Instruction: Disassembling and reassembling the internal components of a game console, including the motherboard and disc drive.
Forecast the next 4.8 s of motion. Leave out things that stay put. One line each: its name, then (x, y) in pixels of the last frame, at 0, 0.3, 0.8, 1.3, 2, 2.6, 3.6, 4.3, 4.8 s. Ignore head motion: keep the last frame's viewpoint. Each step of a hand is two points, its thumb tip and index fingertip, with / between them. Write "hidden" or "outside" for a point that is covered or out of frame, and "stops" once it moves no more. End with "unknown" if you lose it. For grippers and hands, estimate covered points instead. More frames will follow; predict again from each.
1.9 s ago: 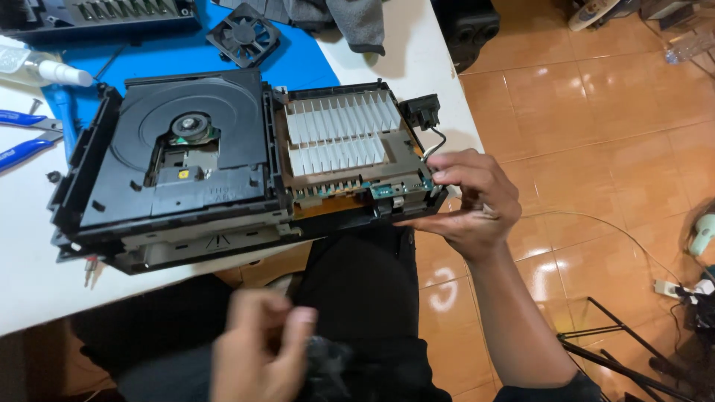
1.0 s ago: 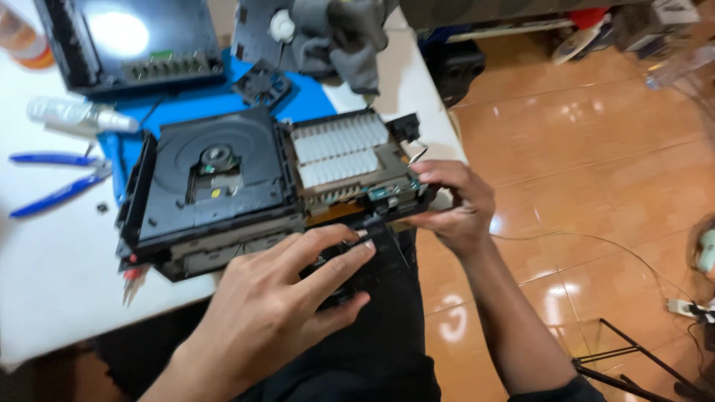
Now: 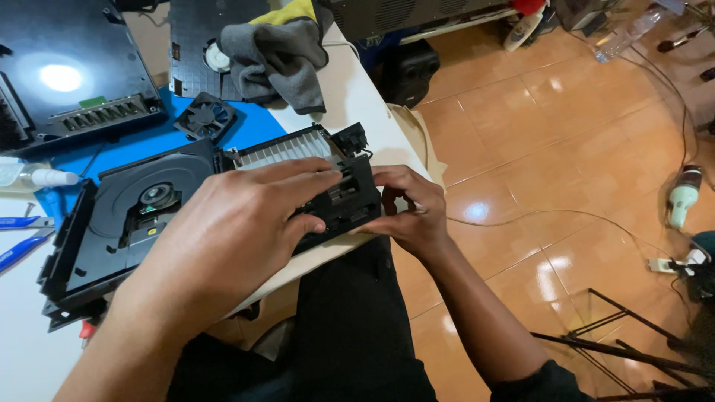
opened black game console chassis: (192, 212) (193, 207) (192, 204) (191, 202) (185, 197) (180, 193) (232, 225) (157, 202) (228, 228)
black plastic vented panel: (333, 201) (339, 203) (333, 200) (332, 197) (323, 192) (326, 181) (275, 109) (335, 166) (310, 131)
left hand: (315, 217)/(339, 168) (301, 211)/(349, 183) (310, 214)/(346, 165) (308, 205)/(345, 176) (292, 205)/(332, 178) (331, 206)/(329, 146) (302, 149)/(294, 51) (316, 173)/(348, 122) (319, 169)/(324, 83)
right hand: (352, 226)/(370, 185) (355, 227)/(389, 177) (357, 221)/(381, 157) (352, 217)/(369, 156) (343, 224)/(359, 164) (343, 222)/(358, 151) (342, 219)/(356, 162) (338, 210)/(357, 151) (342, 218)/(359, 159)

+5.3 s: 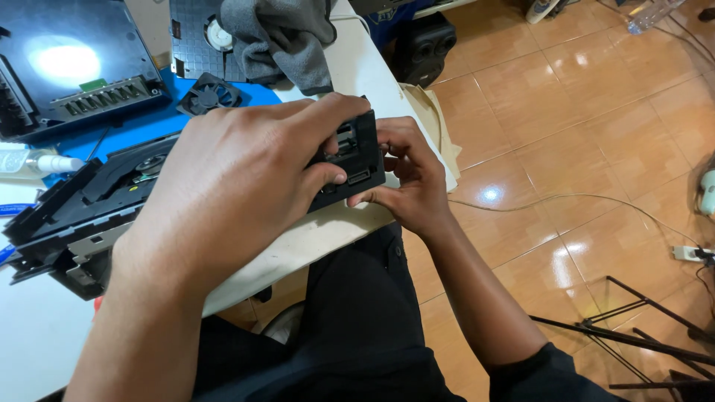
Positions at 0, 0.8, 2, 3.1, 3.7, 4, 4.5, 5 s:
opened black game console chassis: (162, 184) (188, 182) (181, 188) (212, 188) (167, 188) (158, 189) (135, 190) (164, 193)
black plastic vented panel: (341, 162) (347, 174) (329, 200) (322, 238) (306, 209) (292, 200) (247, 206) (260, 213)
left hand: (329, 165)/(358, 119) (341, 198)/(358, 139) (345, 214)/(346, 155) (322, 270)/(334, 219) (315, 248)/(330, 155) (333, 233)/(289, 125) (298, 212)/(264, 137) (269, 226)/(254, 141)
right hand: (348, 204)/(370, 142) (350, 214)/(360, 137) (333, 248)/(369, 184) (318, 278)/(344, 224) (316, 250)/(340, 186) (320, 235)/(358, 153) (307, 226)/(320, 138) (314, 225)/(327, 154)

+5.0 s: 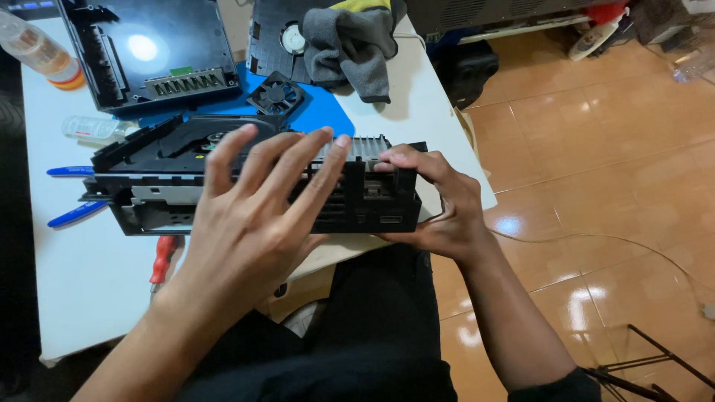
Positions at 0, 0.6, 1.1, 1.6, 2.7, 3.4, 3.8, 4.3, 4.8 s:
opened black game console chassis: (246, 175) (288, 191) (281, 188) stops
black plastic vented panel: (346, 201) (351, 231) (338, 239) (333, 242) (373, 266) stops
black wired power switch socket: (413, 148) (413, 148) (413, 148) (413, 148) (395, 193) (397, 167) (367, 176) (389, 202) (395, 209)
left hand: (328, 219)/(339, 139) (319, 234)/(331, 204) (312, 259)/(333, 238) (320, 253)/(335, 236) (401, 219)/(404, 173) (392, 183)/(404, 140) (361, 188)/(371, 153) (379, 213)/(372, 187) (393, 223)/(392, 201)
right hand: (369, 224)/(395, 159) (393, 233)/(409, 188) (386, 236)/(391, 213) (434, 185)/(441, 158) (401, 212)/(433, 165) (410, 190)/(407, 178) (395, 177)/(394, 166) (408, 215)/(410, 198) (414, 206)/(411, 193)

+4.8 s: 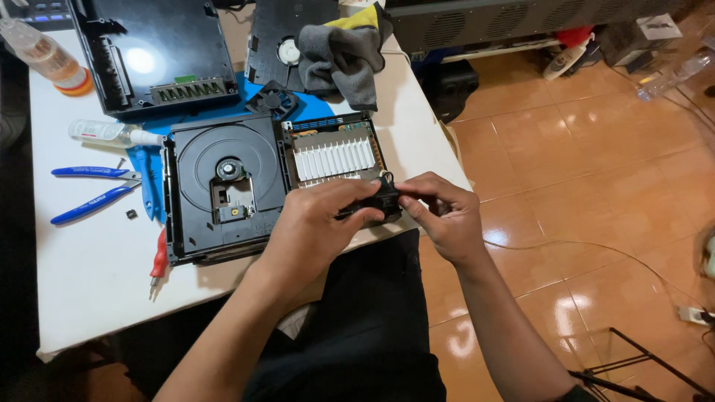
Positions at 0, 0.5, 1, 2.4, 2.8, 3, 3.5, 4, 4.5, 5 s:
opened black game console chassis: (279, 184) (279, 184) (279, 184) (279, 182) (269, 184) (267, 185) (271, 180) (275, 181) (264, 176) (264, 176)
small black cooling fan: (273, 102) (273, 102) (273, 102) (273, 102) (273, 102) (273, 102) (271, 101) (300, 84) (325, 180) (323, 169)
left hand: (381, 210)/(380, 190) (381, 211)/(378, 194) (382, 211)/(375, 199) (273, 235)/(255, 218) (279, 240)/(268, 229) (276, 238)/(266, 229) (277, 231)/(265, 223) (277, 230)/(264, 220) (334, 192)/(328, 161) (319, 187)/(305, 140)
right hand: (400, 198)/(397, 185) (402, 199)/(400, 188) (400, 196)/(397, 190) (369, 232)/(382, 201) (393, 202)/(389, 195) (343, 120)/(346, 112) (308, 106)/(285, 104) (314, 90)/(312, 90) (357, 168)/(345, 172) (352, 176)/(347, 150)

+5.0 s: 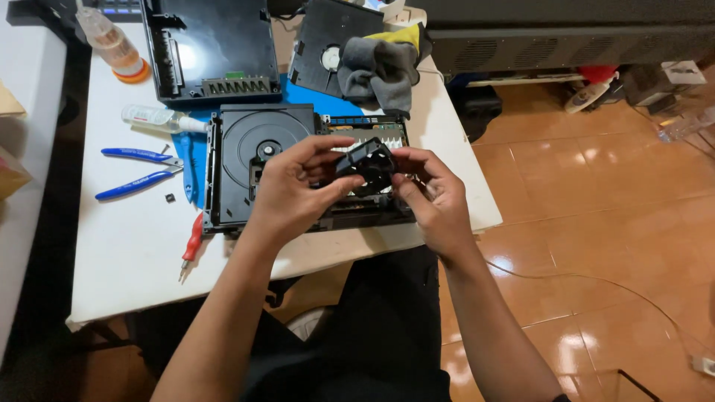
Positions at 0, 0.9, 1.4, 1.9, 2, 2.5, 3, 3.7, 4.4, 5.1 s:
small black cooling fan: (366, 166) (359, 185) (362, 203) (360, 205) (360, 205) (366, 193) (350, 183) (365, 208) stops
left hand: (362, 183)/(355, 136) (360, 200)/(370, 166) (351, 207)/(359, 199) (345, 210)/(344, 205) (344, 206)/(345, 203) (342, 199)/(337, 169) (339, 190)/(344, 166) (352, 214)/(352, 203) (342, 207)/(354, 195) (343, 216)/(348, 213)
right hand: (393, 176)/(390, 151) (372, 191)/(369, 172) (381, 192)/(364, 191) (379, 203)/(360, 195) (380, 201)/(358, 194) (394, 195)/(383, 181) (373, 184)/(373, 175) (386, 204)/(371, 199) (371, 203)/(365, 198) (369, 213)/(368, 210)

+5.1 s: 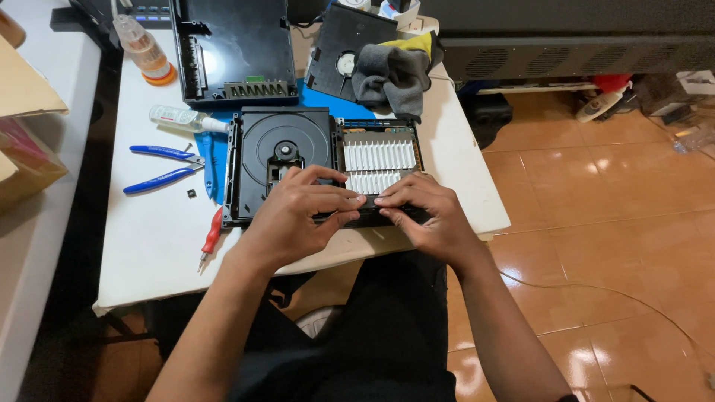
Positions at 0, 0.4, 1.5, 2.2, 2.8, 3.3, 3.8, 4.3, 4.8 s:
small black cooling fan: (370, 204) (369, 200) (374, 186) (363, 188) (370, 186) (373, 196) (378, 199) (375, 200) (372, 202)
left hand: (354, 213)/(360, 210) (352, 202)/(354, 197) (353, 210)/(347, 183) (353, 206)/(348, 159) (350, 203)/(349, 171) (357, 206)/(359, 187) (364, 209)/(364, 196) stops
right hand: (379, 211)/(378, 208) (383, 205)/(379, 196) (403, 193)/(410, 186) (386, 203)/(386, 181) (393, 195)/(390, 159) (395, 200)/(389, 186) (402, 197)/(390, 186) (394, 203)/(386, 187) (389, 208)/(381, 196)

